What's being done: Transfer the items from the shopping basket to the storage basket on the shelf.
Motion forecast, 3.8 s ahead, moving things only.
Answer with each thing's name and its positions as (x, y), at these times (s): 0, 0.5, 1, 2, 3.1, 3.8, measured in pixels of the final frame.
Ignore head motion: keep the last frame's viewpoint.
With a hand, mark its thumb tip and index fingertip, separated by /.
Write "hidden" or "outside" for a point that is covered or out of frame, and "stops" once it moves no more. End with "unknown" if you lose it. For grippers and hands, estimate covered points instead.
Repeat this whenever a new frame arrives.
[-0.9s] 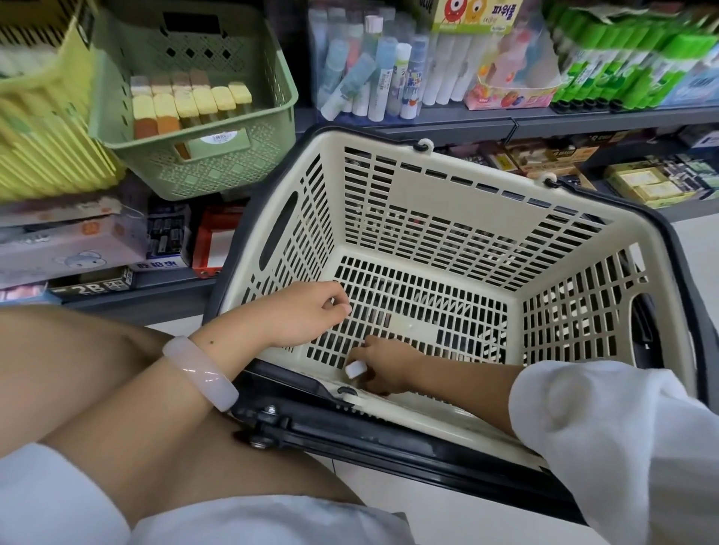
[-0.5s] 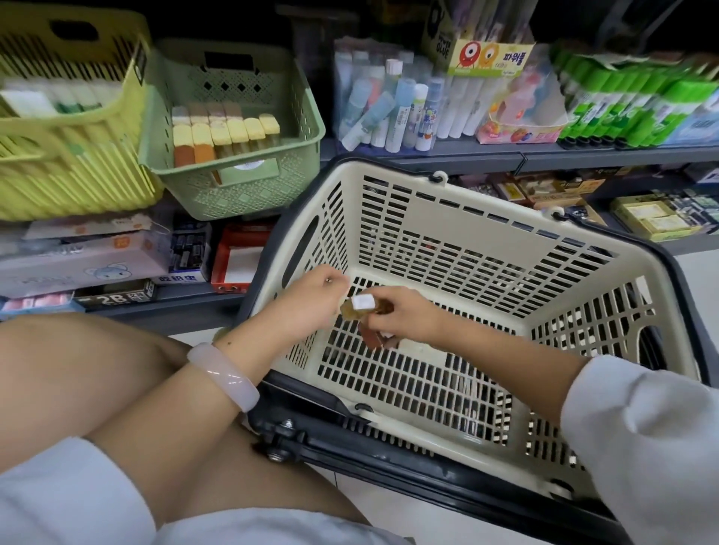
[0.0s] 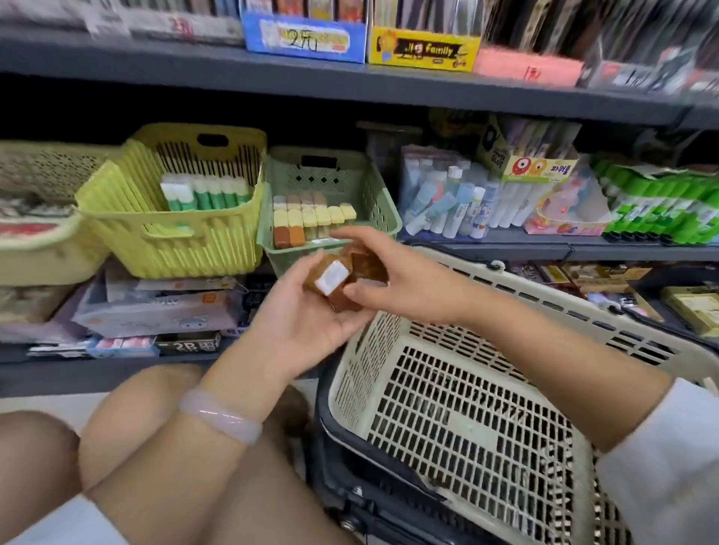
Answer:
amber glue stick with white label: (330, 276) (242, 252) (233, 240) (242, 254) (234, 250) (238, 249)
brown glue stick: (366, 265) (283, 218) (258, 212) (307, 240) hidden (303, 232)
brown glue stick: (345, 298) (272, 272) (270, 249) hidden (279, 218) (334, 234)
left hand: (335, 252)/(365, 257) (257, 225)/(278, 232) (243, 213)/(267, 198) (251, 223)/(261, 228) (239, 215)/(264, 214) (247, 221)/(262, 232)
right hand: (343, 286)/(326, 232) (283, 234)/(276, 192) (285, 212)/(258, 203) (301, 230)/(314, 230) (264, 202)/(253, 211) (321, 230)/(337, 226)

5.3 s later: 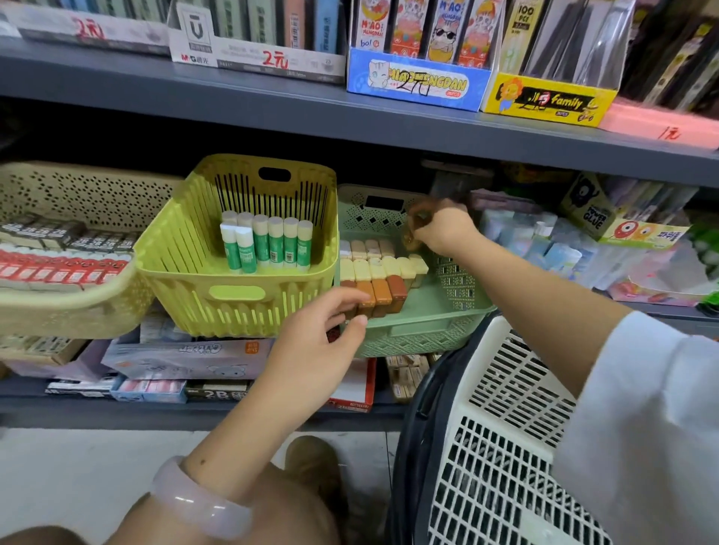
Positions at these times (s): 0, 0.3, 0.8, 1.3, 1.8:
amber glue stick with white label: (416, 230) (402, 245) (388, 245) (401, 251) (401, 251)
right hand: (415, 222)/(409, 215) (395, 233)/(397, 237) (383, 238)/(380, 243) (418, 264)/(419, 265) (406, 282)/(417, 252)

